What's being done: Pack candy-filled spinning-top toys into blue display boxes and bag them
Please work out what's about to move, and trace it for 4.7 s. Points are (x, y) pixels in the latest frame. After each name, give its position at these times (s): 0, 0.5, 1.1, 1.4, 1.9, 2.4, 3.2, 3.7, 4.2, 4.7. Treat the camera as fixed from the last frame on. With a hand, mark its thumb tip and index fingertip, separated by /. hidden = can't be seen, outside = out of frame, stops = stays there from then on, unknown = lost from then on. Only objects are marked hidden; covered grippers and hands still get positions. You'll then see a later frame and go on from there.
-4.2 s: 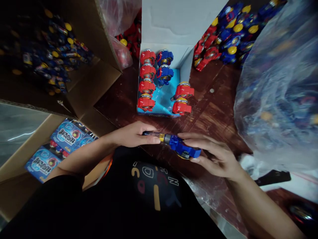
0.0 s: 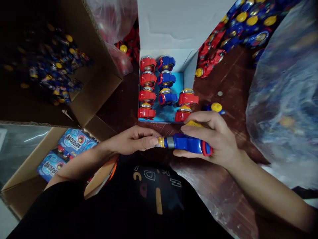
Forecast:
blue spinning-top toy: (191, 143) (186, 139) (184, 127) (171, 124) (166, 114) stops
blue spinning-top toy: (214, 109) (214, 109) (214, 109) (214, 109) (222, 107) (227, 106) (206, 101) (201, 101) (203, 93) (246, 47)
candy tube with yellow cap: (158, 141) (159, 139) (164, 121) hidden hidden hidden hidden hidden hidden hidden
candy tube with yellow cap: hidden hidden hidden hidden hidden hidden (164, 108) (162, 108) (167, 100) (190, 61)
left hand: (161, 142)/(160, 147) (159, 147)/(163, 130) (172, 99)/(174, 90) (169, 96)/(172, 95) (90, 61)/(83, 58) (92, 76)/(84, 67) (166, 116)/(177, 101) (167, 106)/(169, 105) (169, 110)/(179, 91) (175, 84)/(182, 60)
right hand: (175, 151)/(180, 132) (174, 144)/(178, 128) (178, 132)/(182, 108) (162, 126)/(162, 111) (184, 111)/(182, 101) (211, 109)/(224, 96) (212, 107)/(205, 92) unknown

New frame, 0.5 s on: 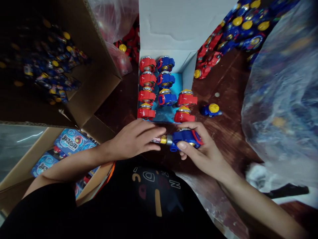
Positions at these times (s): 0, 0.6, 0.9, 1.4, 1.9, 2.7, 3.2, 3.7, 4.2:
blue spinning-top toy: (186, 139) (184, 127) (170, 124) (166, 114) stops
blue spinning-top toy: (212, 110) (212, 110) (212, 110) (219, 108) (224, 107) (206, 103) (202, 102) (203, 95) (244, 51)
candy tube with yellow cap: (159, 139) (164, 121) hidden hidden hidden hidden hidden hidden hidden
candy tube with yellow cap: hidden hidden hidden hidden hidden (165, 109) (163, 109) (168, 100) (191, 62)
left hand: (159, 147)/(163, 131) (172, 100)/(174, 91) (169, 97)/(172, 96) (89, 60)/(82, 57) (91, 75)/(83, 66) (167, 116)/(178, 102) (168, 107)/(170, 106) (170, 110)/(180, 92) (175, 85)/(182, 61)
right hand: (175, 145)/(178, 129) (178, 132)/(182, 108) (162, 127)/(161, 111) (184, 112)/(182, 102) (209, 110)/(221, 98) (214, 108)/(206, 93) unknown

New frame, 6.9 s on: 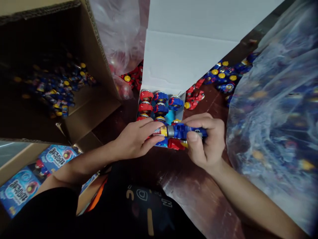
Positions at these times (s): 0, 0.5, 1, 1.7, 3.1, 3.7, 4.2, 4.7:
blue display box: (161, 114) (161, 114) (161, 114) (161, 114) (169, 118) (166, 115) (160, 124) (164, 122)
blue spinning-top toy: (188, 132) (184, 127) (204, 112) (179, 111) hidden hidden hidden hidden
candy tube with yellow cap: (160, 131) (157, 129) (182, 115) hidden hidden hidden hidden hidden
left hand: (163, 139)/(163, 129) (162, 131)/(157, 139) (164, 146)/(166, 138) (162, 131)/(165, 128) unknown
right hand: (188, 135)/(187, 129) (188, 137)/(192, 117) (208, 118)/(210, 99) (181, 116)/(176, 110) (193, 142)/(198, 140) (189, 133)/(192, 132) (180, 146)/(182, 148) (261, 186)/(260, 180)

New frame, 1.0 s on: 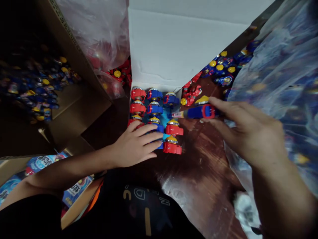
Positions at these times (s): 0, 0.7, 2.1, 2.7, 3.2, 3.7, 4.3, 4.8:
blue display box: (156, 116) (156, 116) (163, 119) (159, 115) (154, 123) (159, 124) (166, 137) (166, 139)
blue spinning-top toy: (201, 111) (174, 110) hidden hidden hidden hidden hidden hidden
black phone: hidden hidden hidden hidden hidden (302, 237) (274, 216) (279, 215)
left hand: (159, 151)/(161, 141) (156, 134)/(159, 130) unknown
right hand: (206, 118)/(208, 96) (176, 116)/(171, 108) (190, 146)/(195, 142) (185, 135)/(189, 132) (176, 147)/(178, 148) (258, 183)/(257, 176) (260, 218)/(279, 229) (260, 206)/(284, 225)

